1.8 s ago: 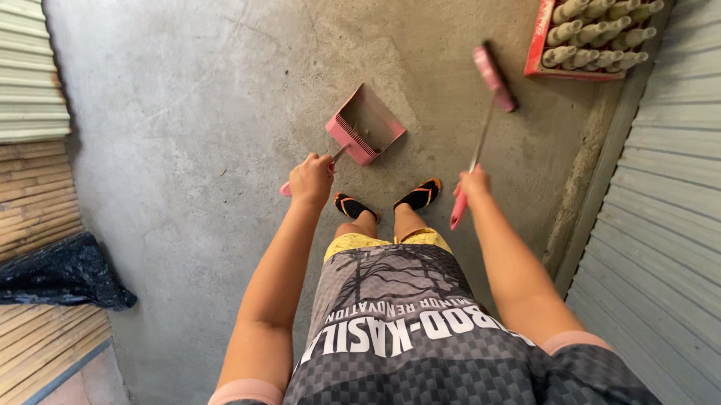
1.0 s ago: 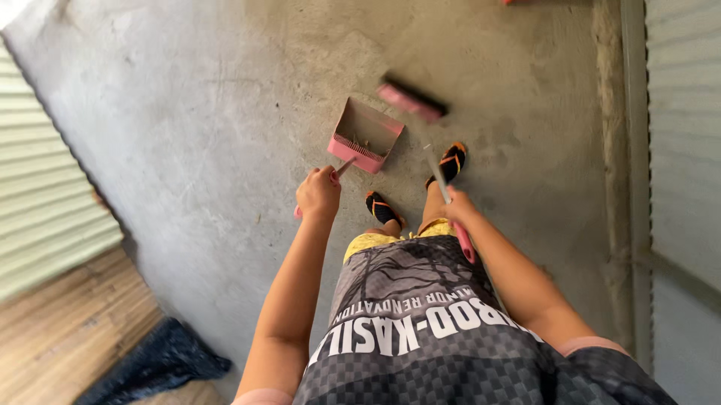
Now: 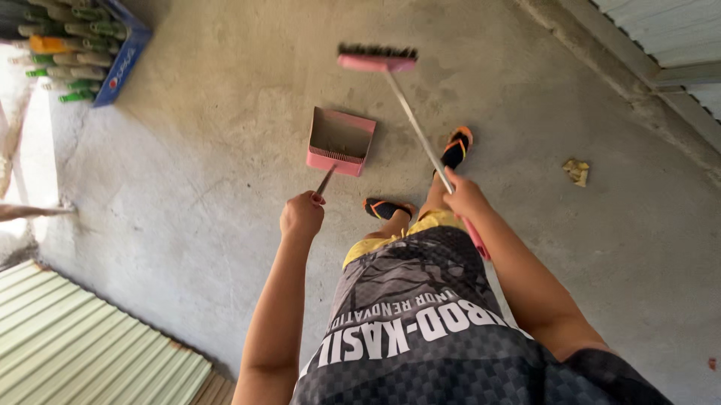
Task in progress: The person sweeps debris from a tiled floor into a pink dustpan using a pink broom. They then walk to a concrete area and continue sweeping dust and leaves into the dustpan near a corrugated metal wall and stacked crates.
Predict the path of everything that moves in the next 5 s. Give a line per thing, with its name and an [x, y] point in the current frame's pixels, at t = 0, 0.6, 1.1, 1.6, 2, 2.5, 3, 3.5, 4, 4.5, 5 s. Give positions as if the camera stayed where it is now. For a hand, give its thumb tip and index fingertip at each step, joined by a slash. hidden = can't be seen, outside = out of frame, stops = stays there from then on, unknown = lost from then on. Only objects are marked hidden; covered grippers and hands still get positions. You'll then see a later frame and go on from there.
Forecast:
pink broom: [417, 129] [538, 99] [553, 114] [557, 101] [481, 165] [461, 183] [579, 222] [583, 247] [641, 197] [634, 206] [590, 233]
pink long-handled dustpan: [339, 145] [466, 69] [489, 69] [473, 84] [443, 118] [444, 145] [506, 164] [566, 196] [569, 194] [555, 184] [553, 182]
left hand: [313, 202]/[320, 204] [425, 144]/[429, 144] [453, 128]/[452, 131] [426, 148]/[429, 148] [407, 164]/[410, 165] [406, 181]/[406, 183] [449, 208]/[450, 208] [530, 232]/[527, 229] [516, 230]/[516, 230] [516, 222]/[512, 221] [510, 223]/[509, 222]
right hand: [449, 197]/[449, 166] [547, 164]/[552, 140] [544, 175]/[556, 150] [542, 166]/[560, 140] [506, 232]/[504, 202] [473, 241]/[475, 216] [543, 265]/[552, 258] [565, 289]/[572, 272] [623, 241]/[627, 224] [619, 260]/[628, 233] [602, 287]/[602, 257]

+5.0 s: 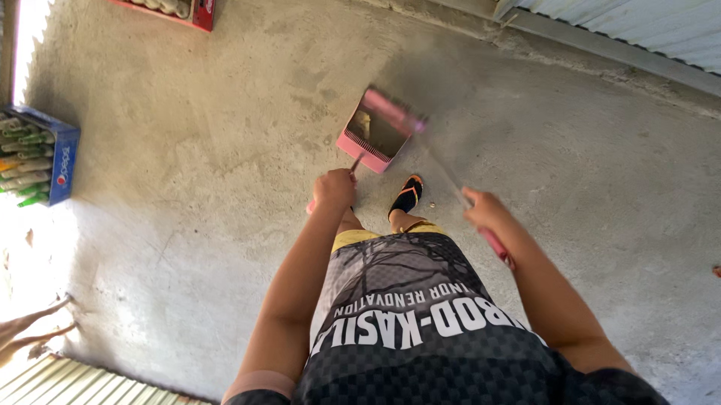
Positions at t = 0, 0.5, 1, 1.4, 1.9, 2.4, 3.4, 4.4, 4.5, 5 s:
pink broom: [443, 169] [414, 178] [438, 172] [408, 164] [363, 198] [376, 208] [436, 228] [457, 216] [424, 218] [462, 192]
pink long-handled dustpan: [373, 134] [352, 152] [340, 157] [330, 160] [309, 169] [318, 179] [397, 189] [389, 177] [388, 176] [363, 157]
left hand: [351, 183]/[353, 183] [331, 197]/[334, 197] [312, 203]/[312, 204] [295, 208]/[297, 208] [272, 206]/[276, 208] [272, 207]/[277, 210] [349, 201]/[347, 198] [352, 199]/[347, 195] [352, 197]/[349, 195] [310, 174]/[314, 176]
right hand: [468, 215]/[465, 188] [445, 221]/[437, 195] [440, 220]/[442, 194] [419, 224]/[425, 196] [383, 254]/[389, 228] [370, 254]/[380, 236] [417, 270]/[416, 264] [432, 251]/[439, 236] [412, 253]/[418, 237] [434, 232]/[440, 227]

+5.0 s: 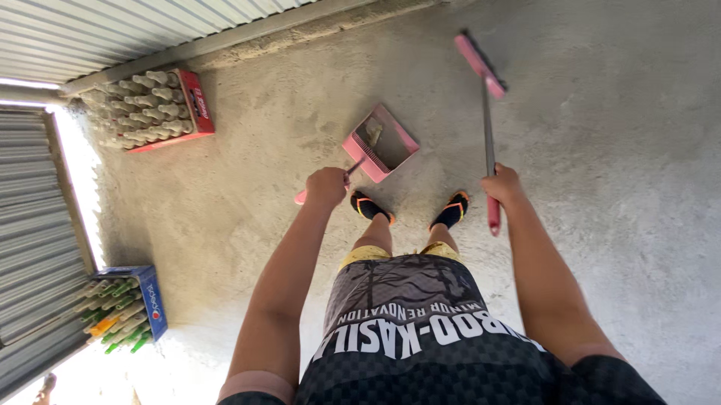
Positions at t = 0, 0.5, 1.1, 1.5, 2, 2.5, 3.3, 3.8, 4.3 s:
pink broom: [488, 129] [416, 168] [389, 163] [419, 150] [415, 132] [385, 149] [475, 75] [553, 32] [571, 34]
pink long-handled dustpan: [379, 146] [348, 138] [330, 137] [325, 137] [311, 137] [311, 141] [351, 107] [443, 13] outside
left hand: [341, 186]/[346, 186] [315, 171]/[316, 171] [298, 169]/[293, 166] [283, 168]/[283, 168] [275, 170]/[278, 172] [276, 175]/[276, 175] [317, 123]/[321, 121] [400, 64]/[400, 68] [423, 28]/[418, 32]
right hand: [483, 180]/[487, 174] [429, 222]/[433, 207] [401, 205]/[403, 209] [402, 191]/[405, 190] [415, 184]/[417, 176] [407, 187]/[409, 189] [476, 130]/[474, 128] [519, 82]/[521, 82] [560, 90]/[559, 89]

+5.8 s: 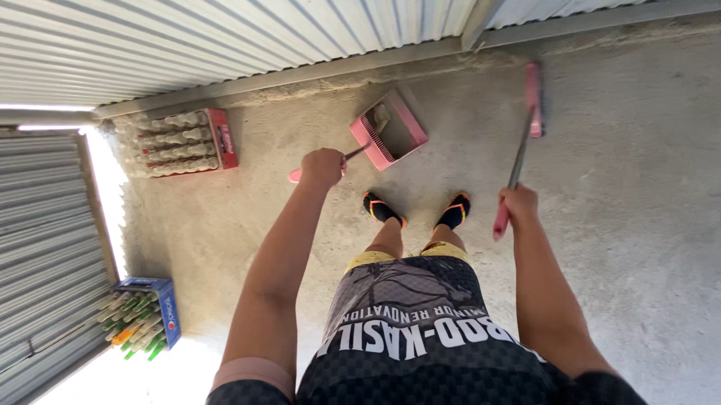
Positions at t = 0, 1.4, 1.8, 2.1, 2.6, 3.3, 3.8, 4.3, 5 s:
pink broom: [523, 146] [422, 166] [376, 175] [368, 147] [372, 170] [360, 169] [346, 161] [369, 166] [427, 183]
pink long-handled dustpan: [384, 133] [309, 150] [303, 152] [296, 172] [294, 179] [291, 192] [288, 196] [291, 200] [300, 235]
left hand: [337, 170]/[342, 172] [282, 168]/[284, 167] [283, 180]/[283, 179] [282, 207]/[282, 211] [283, 210]/[283, 216] [276, 235]/[281, 236] [277, 229]/[277, 232] [278, 226]/[277, 226] [286, 288]/[289, 288]
right hand: [497, 188]/[498, 189] [429, 209]/[428, 203] [399, 213]/[400, 201] [398, 194]/[396, 171] [402, 214]/[400, 190] [383, 212]/[383, 191] [371, 207]/[370, 185] [391, 216]/[397, 195] [438, 234]/[443, 213]

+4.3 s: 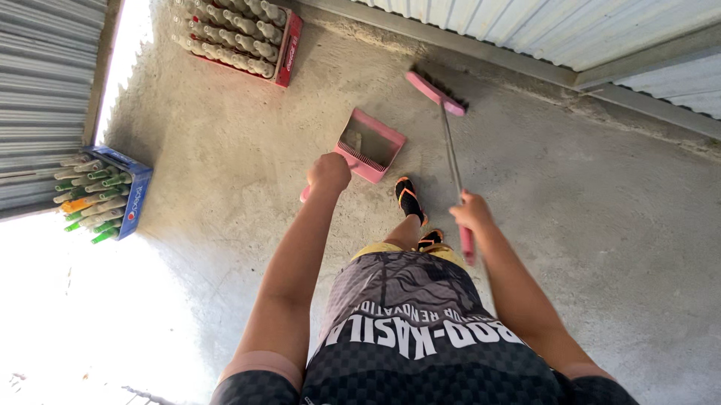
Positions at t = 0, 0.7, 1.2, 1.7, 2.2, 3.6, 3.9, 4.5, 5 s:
pink broom: [452, 152] [500, 195] [434, 233] [395, 256] [399, 192] [374, 244] [348, 247] [332, 250] [331, 255]
pink long-handled dustpan: [367, 147] [364, 188] [356, 217] [330, 219] [301, 218] [284, 224] [284, 227] [270, 236] [265, 244]
left hand: [342, 168]/[338, 168] [323, 234]/[325, 236] [329, 238]/[326, 237] [305, 245]/[304, 243] [271, 248]/[273, 249] [252, 262]/[250, 262] [252, 261]/[252, 261] [244, 265]/[243, 263] [242, 261]/[241, 262]
right hand: [451, 210]/[462, 193] [486, 248]/[498, 230] [453, 292]/[455, 270] [404, 301]/[409, 283] [398, 233]/[405, 212] [374, 290]/[383, 271] [367, 305]/[373, 278] [359, 295]/[361, 268] [361, 300]/[360, 277]

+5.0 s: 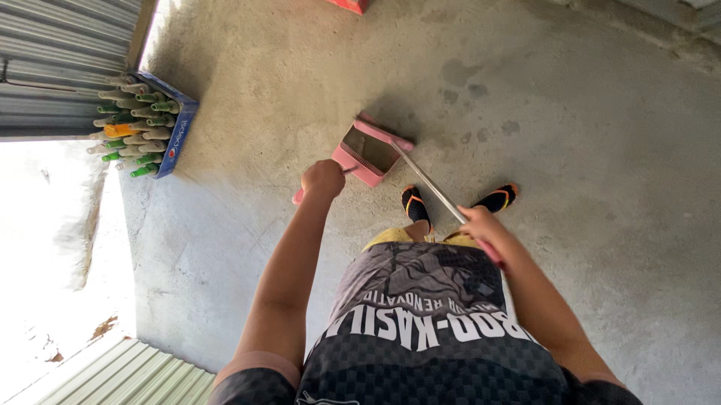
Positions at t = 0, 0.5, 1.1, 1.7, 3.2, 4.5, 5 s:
pink broom: [427, 180] [487, 186] [537, 224] [508, 266] [437, 250] [361, 227] [382, 207]
pink long-handled dustpan: [365, 155] [384, 166] [402, 186] [475, 221] [397, 220] [298, 205] [278, 210]
left hand: [339, 173]/[334, 176] [342, 204]/[342, 206] [363, 210]/[363, 214] [437, 242]/[434, 238] [365, 248]/[359, 245] [269, 235]/[268, 236] [250, 244]/[250, 245]
right hand: [463, 229]/[458, 207] [471, 233]/[478, 226] [513, 269]/[520, 255] [488, 308]/[493, 291] [452, 308]/[453, 286] [373, 273]/[378, 248] [375, 252]/[385, 240]

